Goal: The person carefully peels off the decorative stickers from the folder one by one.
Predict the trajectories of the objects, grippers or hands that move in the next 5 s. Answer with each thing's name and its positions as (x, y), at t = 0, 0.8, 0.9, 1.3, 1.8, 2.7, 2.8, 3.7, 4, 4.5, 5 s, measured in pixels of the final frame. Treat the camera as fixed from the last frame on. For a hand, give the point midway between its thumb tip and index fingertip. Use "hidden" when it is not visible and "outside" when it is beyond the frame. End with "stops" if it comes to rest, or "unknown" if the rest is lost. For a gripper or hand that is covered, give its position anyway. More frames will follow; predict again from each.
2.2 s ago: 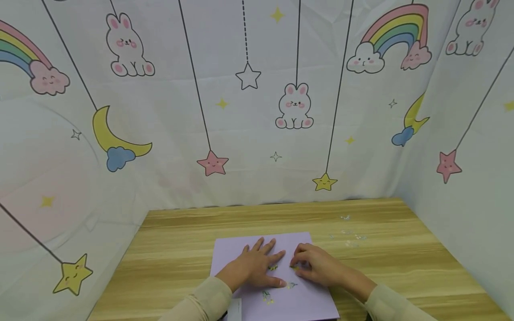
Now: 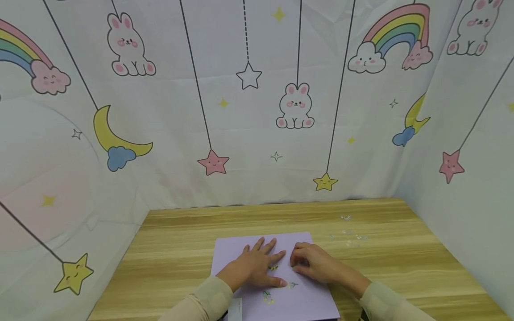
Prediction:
pale flower sticker: (295, 266) hidden hidden hidden hidden (300, 264) (300, 264) (308, 258) (313, 256) (329, 247) (334, 249)
right hand: (287, 265) (288, 264) (288, 263) (289, 262) (288, 263) (294, 257) (294, 257) (302, 251) (307, 249) (324, 242) (328, 244)

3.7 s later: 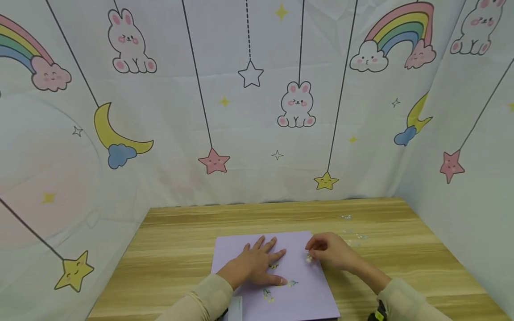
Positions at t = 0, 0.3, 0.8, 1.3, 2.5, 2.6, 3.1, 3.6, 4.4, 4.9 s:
pale flower sticker: (308, 257) (313, 255) (330, 247) (334, 249) (336, 249) (336, 249) (332, 242) stops
right hand: (303, 250) (308, 249) (325, 241) (328, 243) (329, 244) (329, 244) (328, 238) (323, 234) (290, 247) (278, 240)

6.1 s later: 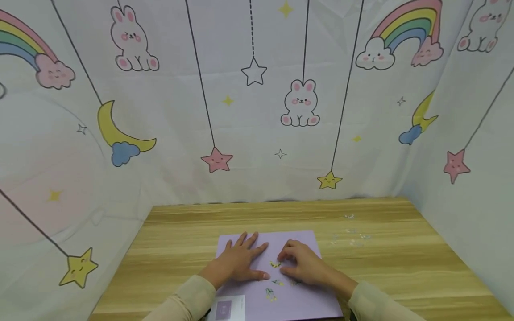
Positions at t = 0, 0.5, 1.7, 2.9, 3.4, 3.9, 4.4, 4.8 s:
right hand: (274, 263) (276, 264) (277, 262) (271, 267) (270, 269) (270, 273) (277, 279) (277, 290)

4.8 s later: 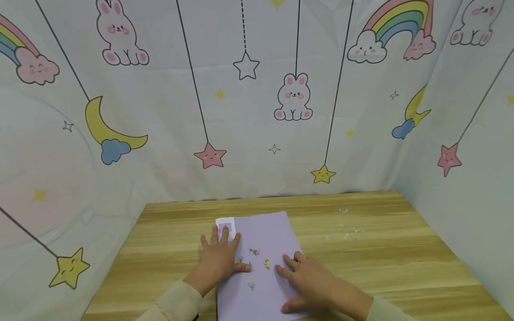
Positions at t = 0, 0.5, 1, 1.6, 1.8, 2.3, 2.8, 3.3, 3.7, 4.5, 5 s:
right hand: (273, 284) (275, 265) (260, 241) (264, 259) (264, 261) (264, 263) (265, 262) (267, 258) (267, 258) (267, 257) (270, 253)

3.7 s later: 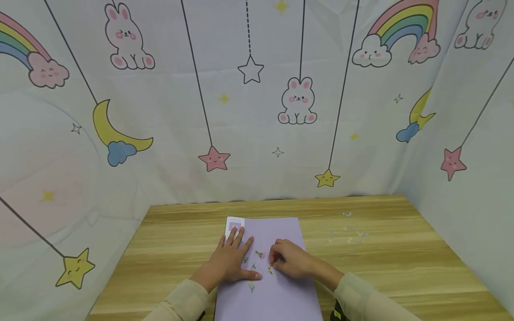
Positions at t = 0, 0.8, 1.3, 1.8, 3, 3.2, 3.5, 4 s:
yellow flower sticker: (271, 269) (272, 268) (274, 263) (289, 247) (334, 241) (336, 241) (337, 239) (339, 244)
right hand: (269, 262) (269, 260) (273, 257) (289, 243) (332, 237) (335, 238) (335, 237) (336, 244)

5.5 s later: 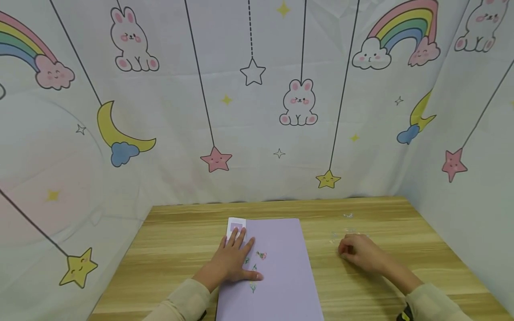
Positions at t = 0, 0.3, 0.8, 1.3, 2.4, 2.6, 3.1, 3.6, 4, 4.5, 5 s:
right hand: (334, 253) (333, 252) (336, 248) (330, 235) (309, 226) (299, 227) (278, 231) (261, 242) (258, 247) (259, 252) (259, 253)

